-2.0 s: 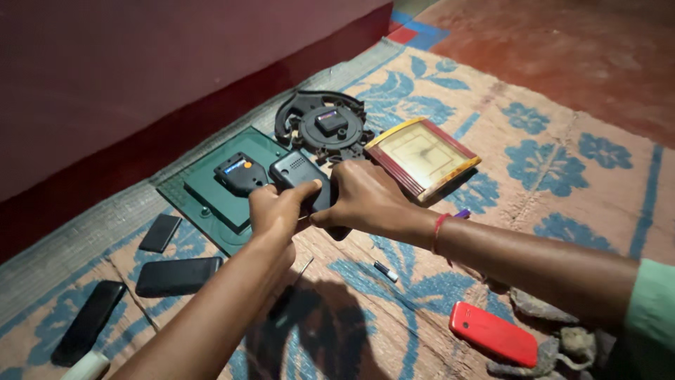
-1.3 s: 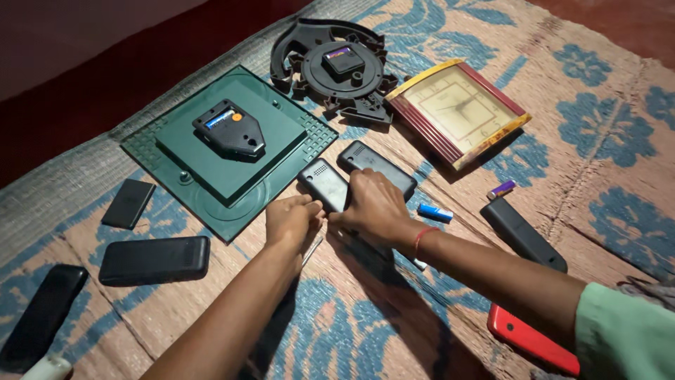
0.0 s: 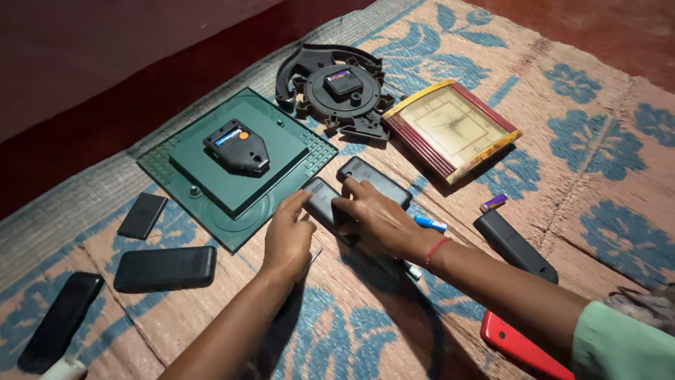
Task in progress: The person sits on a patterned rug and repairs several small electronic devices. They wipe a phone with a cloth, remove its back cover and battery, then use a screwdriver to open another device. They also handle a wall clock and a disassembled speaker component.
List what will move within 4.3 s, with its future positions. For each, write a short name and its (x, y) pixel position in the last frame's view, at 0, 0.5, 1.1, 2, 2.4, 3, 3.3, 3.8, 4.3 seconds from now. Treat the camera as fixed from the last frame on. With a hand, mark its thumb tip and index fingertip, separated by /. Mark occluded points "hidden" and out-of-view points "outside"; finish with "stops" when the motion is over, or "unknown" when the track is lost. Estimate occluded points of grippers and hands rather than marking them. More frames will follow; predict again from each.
black keypad phone: (325, 204) (328, 202) (332, 226) stops
black remote control: (514, 246) (514, 246) (514, 246) (483, 249) (417, 310) (388, 303) (384, 298) (353, 337) (338, 333)
left hand: (310, 221)/(311, 189) (305, 248)/(316, 204) (354, 242)/(388, 196) (403, 304)/(414, 233) (428, 310)/(410, 280) (392, 324)/(371, 287) (393, 298)/(371, 271) (324, 258)/(364, 288) (309, 257)/(356, 285)
right hand: (345, 234)/(336, 209) (348, 239)/(344, 213) (444, 227)/(433, 205) (494, 276)/(492, 241) (448, 321)/(410, 274) (416, 292)/(410, 256) (396, 299)/(395, 255) (359, 310)/(366, 285) (351, 329)/(359, 298)

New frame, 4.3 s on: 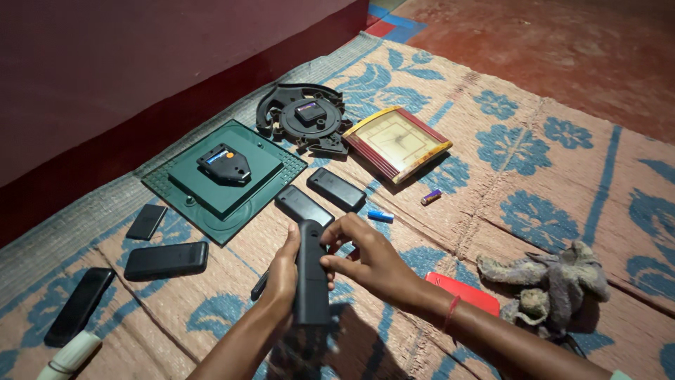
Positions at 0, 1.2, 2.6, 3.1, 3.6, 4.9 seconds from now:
black remote control: (311, 273) (309, 249) (280, 267) (286, 254) (299, 251) (304, 267)
small black-handled screwdriver: (260, 284) hidden (310, 259) (313, 256) (326, 268) (326, 280)
left hand: (290, 228)/(327, 249) (286, 204)/(319, 219) (251, 231)/(290, 230) (253, 219)/(295, 223) (263, 213)/(306, 216) (280, 214)/(327, 245)
right hand: (319, 265)/(325, 247) (351, 225)/(341, 220) (330, 270)/(327, 253) (335, 278)/(323, 257) (337, 283)/(329, 273) (342, 293)/(337, 285)

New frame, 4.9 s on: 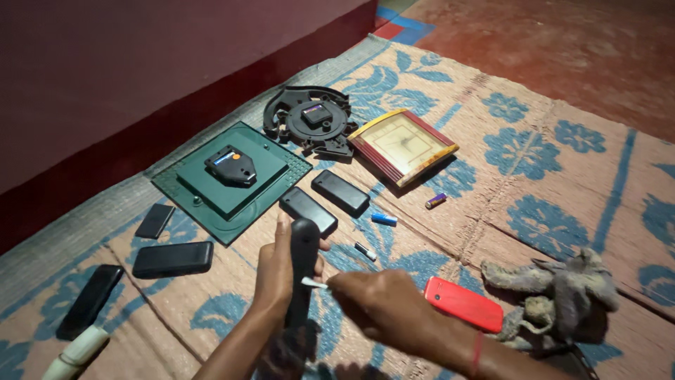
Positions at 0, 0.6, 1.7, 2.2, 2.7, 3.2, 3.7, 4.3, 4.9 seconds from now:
black remote control: (302, 270) (315, 288) (322, 292) (320, 288) (321, 283) (331, 301) (327, 309) (318, 300) (315, 297)
small black-handled screwdriver: (322, 285) (344, 260) (354, 263) (360, 276) (366, 295) (363, 274) (335, 292) (331, 286) (331, 285)
left hand: (279, 217)/(326, 248) (305, 228)/(338, 269) (302, 232)/(337, 269) (296, 229)/(340, 264) (294, 224)/(339, 257) (318, 234)/(354, 274) (317, 241)/(352, 278) (329, 251)/(346, 276) (328, 248)/(348, 271)
right hand: (339, 297)/(335, 290) (378, 251)/(352, 261) (341, 280)/(336, 262) (341, 297)/(350, 282) (340, 300)/(362, 292) (351, 289)/(349, 282) (353, 290)/(330, 289) (352, 282)/(328, 278) (352, 277)/(332, 273)

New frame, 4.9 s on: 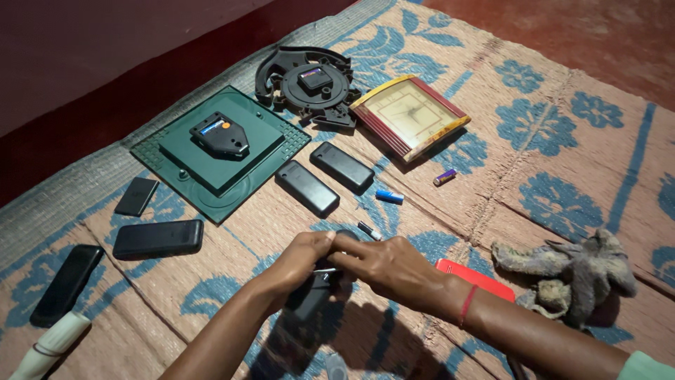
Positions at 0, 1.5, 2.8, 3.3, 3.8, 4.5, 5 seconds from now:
black remote control: (314, 285) (317, 256) (338, 291) (337, 282) (335, 276) (335, 283) (344, 294)
small black-handled screwdriver: (331, 271) (357, 228) (375, 277) (375, 246) (373, 246) (367, 257) (383, 261)
left hand: (328, 232)/(350, 257) (328, 242)/(319, 206) (355, 291)/(357, 235) (352, 283)/(349, 226) (344, 280)/(342, 220) (349, 285)/(360, 241) (361, 284)/(367, 239)
right hand: (354, 263)/(333, 258) (367, 230)/(364, 232) (392, 274)/(389, 283) (392, 243)/(389, 249) (398, 242)/(392, 249) (407, 247)/(401, 253) (402, 262)/(408, 271)

